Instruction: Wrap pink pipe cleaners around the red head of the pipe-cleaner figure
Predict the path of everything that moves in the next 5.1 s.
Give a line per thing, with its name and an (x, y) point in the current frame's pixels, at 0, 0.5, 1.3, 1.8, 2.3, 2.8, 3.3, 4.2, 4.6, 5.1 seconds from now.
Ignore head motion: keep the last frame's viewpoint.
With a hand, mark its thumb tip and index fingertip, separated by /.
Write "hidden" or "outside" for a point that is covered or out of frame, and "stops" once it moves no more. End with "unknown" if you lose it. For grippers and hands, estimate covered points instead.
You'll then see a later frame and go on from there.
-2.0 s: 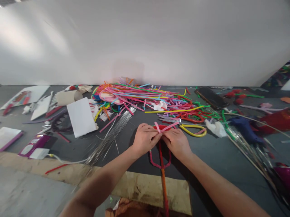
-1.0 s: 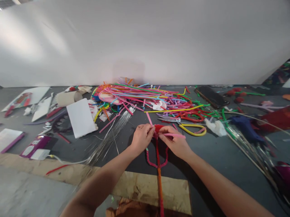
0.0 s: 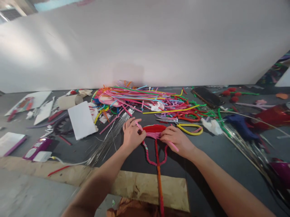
left hand: (142, 130)/(142, 134) (149, 137)/(156, 136) (153, 137)/(156, 139) (152, 137)/(157, 138) (153, 139)/(157, 137) (154, 153)/(156, 139) (150, 141)/(153, 138) (147, 134)/(150, 134) (159, 157)/(159, 138) (158, 155)/(157, 135)
right hand: (163, 139)/(159, 142) (162, 137)/(159, 137) (159, 137)/(158, 136) (176, 130)/(174, 124) (170, 137)/(164, 139) (168, 138)/(162, 137) (167, 138)/(162, 138) (163, 137)/(158, 136) (164, 139)/(159, 137) (164, 140)/(159, 136)

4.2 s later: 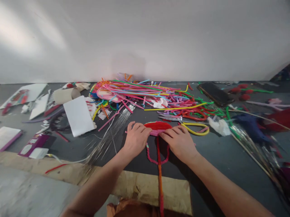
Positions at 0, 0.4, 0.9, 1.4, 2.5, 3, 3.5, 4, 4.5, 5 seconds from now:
red and pink pipe-cleaner figure: (158, 136) (158, 136) (159, 135) (158, 135) (157, 135) (158, 136) (159, 134) (162, 138) (163, 138) (157, 134)
left hand: (148, 133)/(151, 132) (161, 157)/(161, 138) (160, 155)/(160, 134) (153, 151)/(154, 131) (148, 133)/(152, 131) (142, 143)/(136, 148) (149, 137)/(144, 137) (152, 147)/(148, 133) (157, 149)/(154, 140) (150, 132)/(154, 134)
right hand: (165, 137)/(160, 135) (166, 139)/(161, 136) (167, 139)/(162, 135) (169, 138)/(161, 135) (165, 139)/(156, 133) (192, 125)/(187, 127) (181, 136)/(176, 130) (178, 144)/(172, 128) (181, 151)/(176, 139) (178, 139)/(174, 126)

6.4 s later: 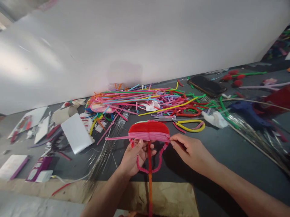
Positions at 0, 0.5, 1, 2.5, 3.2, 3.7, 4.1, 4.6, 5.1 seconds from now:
red and pink pipe-cleaner figure: (149, 139) (149, 139) (150, 140) (130, 126) (125, 127) (133, 127) (131, 127) (128, 124) (136, 126)
left hand: (145, 141)/(147, 139) (142, 139)/(146, 138) (144, 138)/(148, 140) (125, 142)/(132, 144) (123, 142)/(130, 145) (132, 146)/(137, 147) (131, 143)/(134, 142) (124, 139)/(122, 143) (132, 143)/(134, 148)
right hand: (173, 142)/(169, 144) (169, 142)/(167, 147) (171, 144)/(174, 149) (131, 146)/(135, 148) (132, 145)/(131, 144) (140, 141)/(140, 143) (137, 139)/(137, 135) (133, 140)/(130, 136) (134, 141)/(137, 141)

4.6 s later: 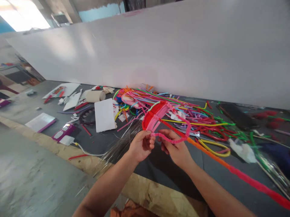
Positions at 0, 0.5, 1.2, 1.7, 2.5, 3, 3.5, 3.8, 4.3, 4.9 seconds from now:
red and pink pipe-cleaner figure: (161, 121) (168, 125) (161, 119) (160, 119) (159, 121) (155, 120) (158, 120) (162, 120) (157, 121) (158, 121)
left hand: (151, 133)/(150, 135) (160, 138)/(160, 143) (155, 131)/(154, 134) (157, 132)/(157, 132) (160, 133)/(160, 133) (155, 130)/(154, 132) (159, 133)/(158, 131) (160, 135)/(160, 131) (157, 131)/(158, 130) (156, 130)/(156, 132)
right hand: (162, 136)/(157, 132) (164, 137)/(164, 138) (161, 139)/(158, 136) (166, 139)/(159, 137) (166, 135)/(164, 134) (167, 136)/(165, 134) (166, 137)/(160, 131) (165, 137)/(161, 132) (167, 135)/(164, 130) (165, 137)/(161, 136)

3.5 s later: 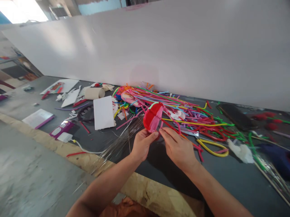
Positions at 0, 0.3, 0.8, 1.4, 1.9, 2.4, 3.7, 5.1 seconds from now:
right hand: (166, 137)/(159, 130) (164, 136)/(160, 131) (167, 134)/(164, 129) (165, 137)/(160, 135) (165, 136)/(163, 136) (166, 134)/(165, 132) (165, 137)/(162, 136) (163, 140)/(163, 137)

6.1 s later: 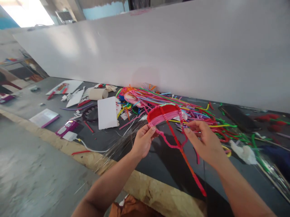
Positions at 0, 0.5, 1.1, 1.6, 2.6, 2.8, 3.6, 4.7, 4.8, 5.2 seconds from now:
red and pink pipe-cleaner figure: (168, 122) (173, 124) (173, 125) (173, 126) (166, 135) (169, 139) (173, 143) (173, 146) stops
left hand: (156, 127)/(156, 130) (167, 137)/(169, 134) (168, 138)/(170, 138) (168, 138)/(166, 142) (158, 129)/(168, 134) (161, 132)/(171, 139) (168, 136)/(172, 140) (172, 150)/(175, 132) (174, 153)/(178, 136) (173, 145)/(181, 132)
right hand: (185, 130)/(187, 125) (179, 157)/(174, 161) (179, 157)/(174, 161) (178, 159)/(172, 159) (179, 168)/(177, 179) (191, 152)/(186, 149) (200, 147)/(196, 147) (192, 148)/(192, 151) stops

